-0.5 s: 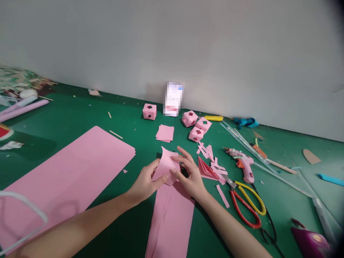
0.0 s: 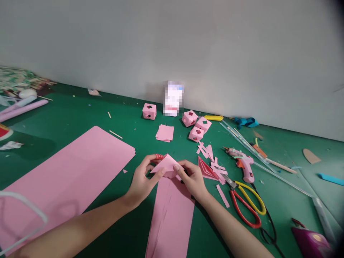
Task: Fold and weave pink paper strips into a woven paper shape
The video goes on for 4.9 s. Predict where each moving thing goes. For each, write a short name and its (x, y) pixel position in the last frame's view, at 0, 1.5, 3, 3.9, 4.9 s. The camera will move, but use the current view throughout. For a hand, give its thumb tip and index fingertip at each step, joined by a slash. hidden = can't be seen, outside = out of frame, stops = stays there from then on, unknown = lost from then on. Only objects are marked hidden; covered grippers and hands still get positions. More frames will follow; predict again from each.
folded pink paper square: (167, 165) (167, 173) (166, 174) (167, 175) (165, 170)
left hand: (164, 167)/(161, 157) (166, 168)/(165, 164) (164, 172)/(166, 159) (166, 164)/(162, 154) (161, 160)/(156, 153)
right hand: (175, 167)/(172, 169) (174, 172)/(174, 173) (173, 172)/(174, 176) (174, 167)/(173, 169) (177, 165)/(179, 167)

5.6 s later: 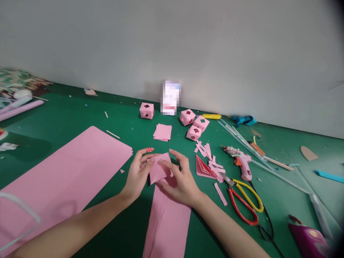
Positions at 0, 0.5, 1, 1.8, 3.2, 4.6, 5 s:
folded pink paper square: (161, 168) (163, 165) (167, 167) (170, 163) (179, 170) (182, 167) (181, 169)
left hand: (154, 157)/(152, 151) (160, 163)/(157, 152) (161, 163)/(157, 153) (160, 164)/(160, 167) (170, 180)/(171, 162) (173, 190)/(176, 169) (172, 188)/(173, 170)
right hand: (163, 181)/(161, 162) (163, 177)/(165, 161) (172, 169)/(171, 158) (189, 159)/(178, 156) (186, 163)/(183, 158) (189, 165)/(192, 157) (191, 168)/(191, 157)

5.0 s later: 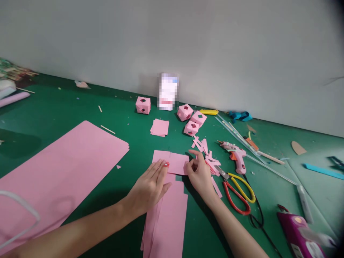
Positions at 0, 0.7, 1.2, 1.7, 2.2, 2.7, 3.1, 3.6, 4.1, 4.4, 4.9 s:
folded pink paper square: (178, 163) (179, 163) (181, 163) (174, 171) (173, 175) (169, 176) (170, 186) (192, 183) (201, 182) (205, 172) (210, 192)
left hand: (170, 182)/(171, 165) (166, 184)/(171, 178) (164, 181)/(169, 172) (157, 169)/(165, 164) (165, 174)/(165, 168) (167, 178)/(168, 171) (167, 178)/(167, 167) (160, 164)/(156, 157) (162, 169)/(157, 160) (161, 168)/(157, 160) (160, 165)/(162, 148)
right hand: (188, 162)/(189, 152) (187, 162)/(190, 154) (191, 162)/(193, 154) (182, 172)/(189, 155) (183, 173)/(183, 164) (172, 179)/(171, 180) (181, 181)/(181, 184) (201, 177)/(200, 172) (206, 179)/(207, 177) (208, 171)/(211, 168) (183, 182)/(182, 177)

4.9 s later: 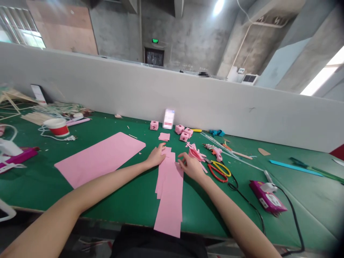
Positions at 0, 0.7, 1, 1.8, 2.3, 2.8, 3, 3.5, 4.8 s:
long pink paper strip: (170, 198) (170, 198) (170, 198) (177, 192) (178, 179) (179, 173) (176, 171) (174, 170) (162, 176)
left hand: (166, 155)/(167, 144) (174, 144)/(175, 135) (171, 138)/(169, 129) (172, 166)/(174, 158) (167, 161)/(165, 152) (167, 155)/(165, 151) (166, 153)/(162, 150) (168, 155)/(165, 152) (168, 158)/(166, 149)
right hand: (180, 160)/(180, 157) (174, 162)/(173, 160) (174, 162)/(173, 160) (174, 171)/(171, 160) (175, 163)/(179, 152) (177, 160)/(181, 149) (178, 162)/(175, 151) (178, 161)/(179, 148) (170, 153)/(170, 157)

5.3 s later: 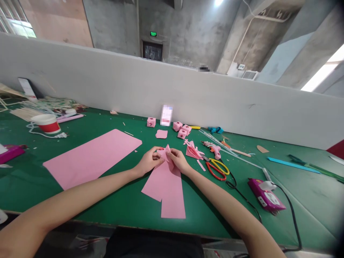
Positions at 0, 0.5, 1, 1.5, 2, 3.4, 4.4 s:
right hand: (166, 151)/(167, 155) (166, 151)/(167, 156) (169, 149)/(169, 154) (170, 149)/(170, 153) (171, 148)/(169, 149) (172, 148)/(174, 151) (171, 148)/(172, 151)

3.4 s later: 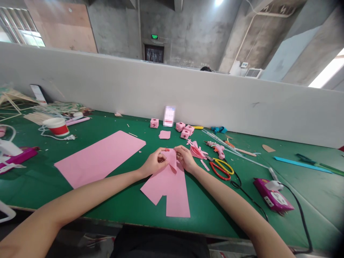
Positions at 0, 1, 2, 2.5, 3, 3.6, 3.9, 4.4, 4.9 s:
right hand: (175, 148)/(177, 151) (174, 149)/(176, 151) (174, 148)/(174, 154) (173, 148)/(175, 156) (174, 148)/(176, 156) (174, 148)/(176, 156) stops

